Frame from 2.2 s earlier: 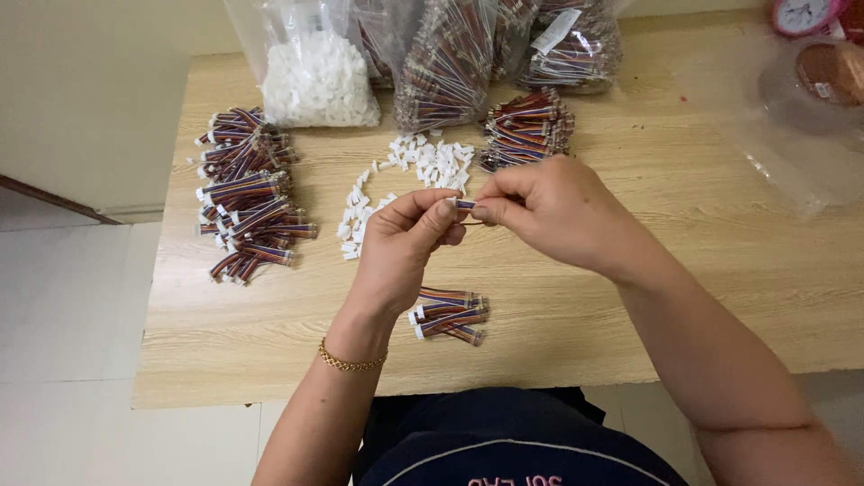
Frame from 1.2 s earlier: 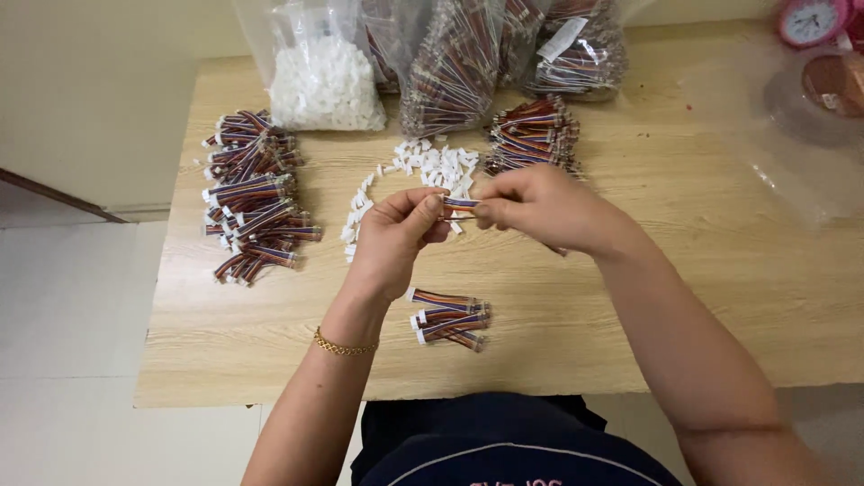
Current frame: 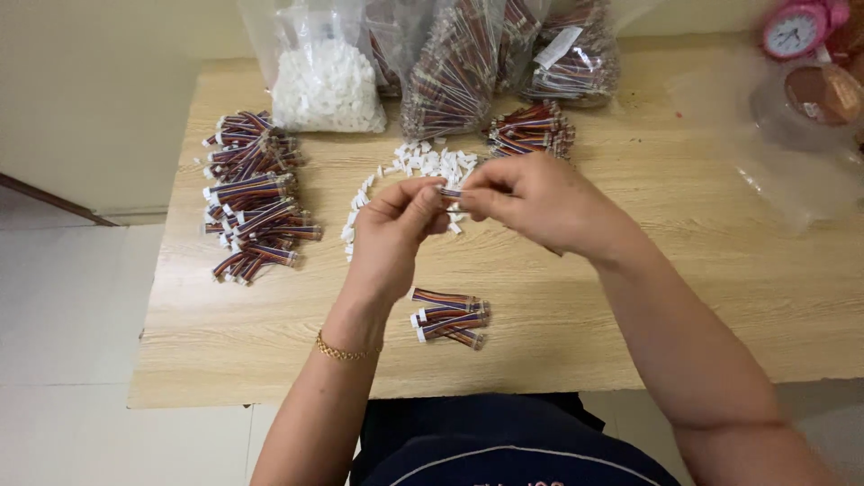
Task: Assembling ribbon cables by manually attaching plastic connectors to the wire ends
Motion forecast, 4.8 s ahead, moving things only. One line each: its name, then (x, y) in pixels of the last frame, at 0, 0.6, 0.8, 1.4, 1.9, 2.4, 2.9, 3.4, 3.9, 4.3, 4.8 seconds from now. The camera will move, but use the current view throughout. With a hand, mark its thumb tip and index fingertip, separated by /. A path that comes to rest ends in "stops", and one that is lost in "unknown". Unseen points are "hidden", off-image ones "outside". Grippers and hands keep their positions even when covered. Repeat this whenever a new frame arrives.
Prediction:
multicolored ribbon cable with white connector: (454, 196) (496, 184) (506, 178) (484, 171) (476, 179) (479, 189) (481, 191) (486, 197) stops
left hand: (433, 191)/(440, 183) (478, 199)/(482, 196) (482, 191)/(484, 199) (479, 182)/(481, 179) (465, 190)/(469, 187) (453, 181)/(462, 173) (447, 189)/(459, 176) (460, 204)/(464, 185) stops
right hand: (467, 204)/(459, 214) (516, 200)/(517, 200) (531, 195)/(528, 201) (490, 186)/(492, 188) (479, 191)/(480, 194) (484, 204)/(486, 200) (486, 205)/(489, 214) (498, 208)/(510, 224) (501, 205)/(510, 219) (499, 204)/(512, 219) (500, 202)/(507, 214)

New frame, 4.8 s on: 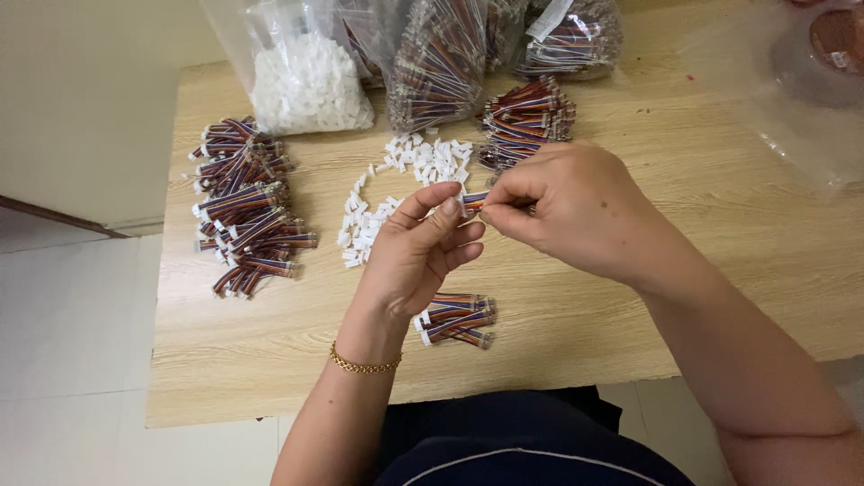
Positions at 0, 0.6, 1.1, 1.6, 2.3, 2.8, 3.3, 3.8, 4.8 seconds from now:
right hand: (487, 207)/(497, 219) (491, 207)/(503, 220) (488, 209)/(504, 227) (484, 210)/(502, 229) (479, 210)/(498, 225) (478, 205)/(501, 224) (475, 217)/(490, 223) stops

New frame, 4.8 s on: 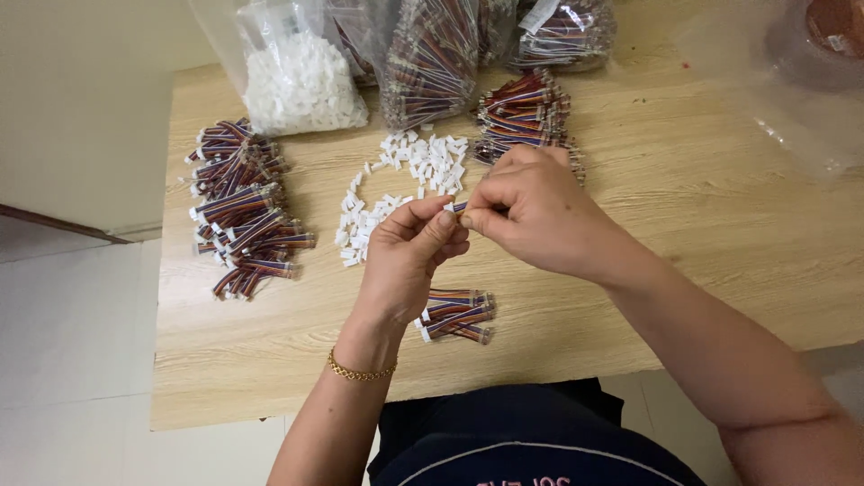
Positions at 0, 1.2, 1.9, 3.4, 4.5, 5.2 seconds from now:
multicolored ribbon cable with white connector: (459, 209) (441, 266) (447, 270) stops
multicolored ribbon cable: hidden hidden (565, 172) (469, 177) (482, 172) (481, 177)
left hand: (447, 217)/(449, 203) (418, 275)/(415, 261) (447, 229)/(446, 208) (471, 190)/(481, 193) (485, 189)/(490, 191) (468, 194)/(481, 204)
right hand: (466, 214)/(483, 227) (545, 243)/(559, 222) (593, 163)/(591, 141) (475, 171)/(468, 127) (497, 179)/(474, 122) (502, 175)/(481, 116)

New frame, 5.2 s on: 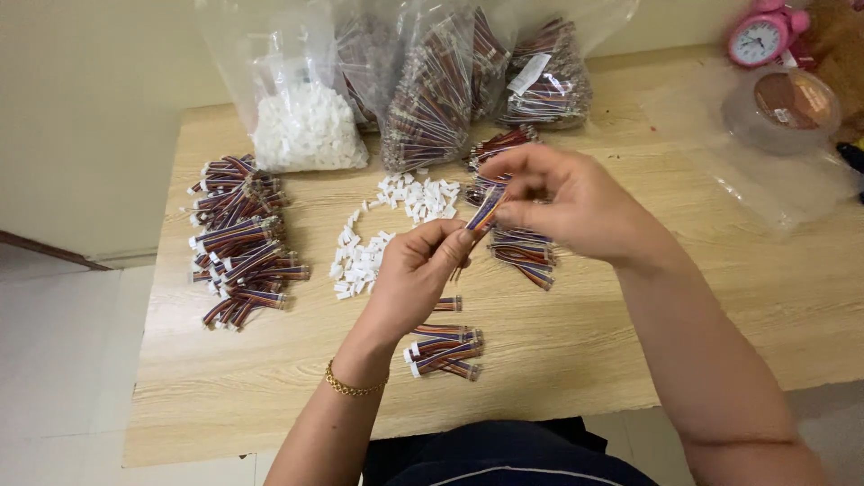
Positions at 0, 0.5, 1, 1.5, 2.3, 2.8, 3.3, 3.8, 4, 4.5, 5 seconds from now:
multicolored ribbon cable: (481, 217) (485, 218) (485, 235) (492, 235) (486, 244) (485, 253) (473, 260) (463, 266) (460, 259) (462, 260) (470, 270)
left hand: (469, 231)/(479, 241) (474, 239)/(481, 232) (477, 243)/(483, 252) (464, 249)/(468, 258) (465, 255)/(471, 265) (465, 254)/(472, 261) (456, 261)/(461, 266) (436, 257)/(447, 259) (439, 249)/(449, 252) (444, 250)/(450, 247) (439, 271)/(457, 244)
right hand: (500, 216)/(483, 165) (502, 222)/(491, 166) (501, 221)/(486, 199) (493, 246)/(494, 233) (503, 231)/(509, 234) (488, 245)/(491, 250) (475, 263)/(479, 269) (468, 263)/(473, 269) (468, 258)/(468, 264) (467, 260)/(463, 267) (471, 265)/(471, 270)

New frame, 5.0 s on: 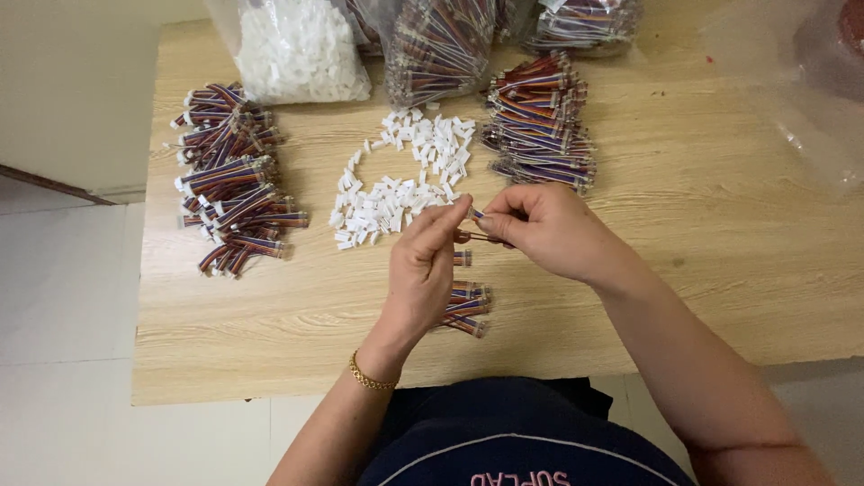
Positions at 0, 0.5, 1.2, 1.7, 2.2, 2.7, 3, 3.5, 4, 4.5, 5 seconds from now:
multicolored ribbon cable: (483, 227) (478, 253) (504, 233) (489, 227) (453, 242) (448, 245) (448, 247) (449, 244) (448, 239) (448, 239) (453, 231)
small white plastic connector: hidden hidden hidden (430, 192) (424, 230) (424, 236) (426, 236) (428, 234) (426, 234) (426, 232) (433, 222)
left hand: (448, 227)/(470, 197) (468, 233)/(469, 238) (457, 209)/(457, 207) (421, 188)/(433, 181) (410, 223)/(433, 215) (410, 228)/(432, 218) (412, 229)/(436, 220) (415, 225)/(438, 218) (413, 226)/(435, 216) (412, 227)/(435, 215) (421, 222)/(440, 208)
right hand: (485, 221)/(485, 226) (478, 250)/(480, 253) (500, 231)/(502, 235) (487, 223)/(487, 227) (455, 239)/(456, 245) (448, 243)/(451, 249) (449, 246)/(451, 255) (449, 242)/(455, 250) (453, 235)/(456, 243) (455, 241)/(461, 245) (461, 228)/(467, 235)

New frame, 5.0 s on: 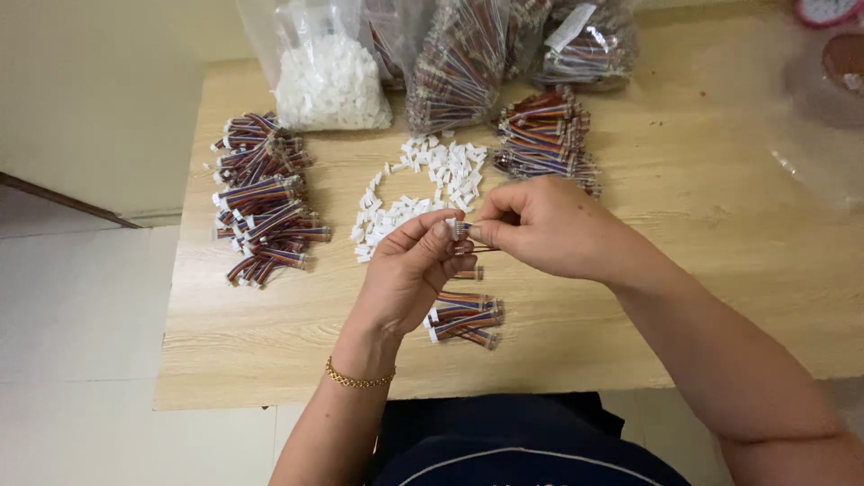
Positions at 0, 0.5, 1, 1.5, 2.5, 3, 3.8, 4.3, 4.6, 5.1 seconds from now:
small white plastic connector: (452, 228) (461, 222) (458, 221) (460, 218) stops
left hand: (442, 227)/(459, 216) (451, 217)/(467, 209) (448, 216)/(463, 209) (457, 217)/(468, 208) (464, 222)/(475, 213) (467, 220)/(473, 207) (468, 217)/(477, 209) (464, 220)/(470, 209) stops
right hand: (479, 231)/(484, 238) (488, 228)/(495, 235) (485, 224)/(495, 230) (490, 219)/(488, 225) (501, 223)/(505, 231) (496, 221)/(505, 231) (496, 223)/(508, 230) (496, 222)/(502, 234) (495, 221)/(504, 230) (489, 221)/(508, 230)

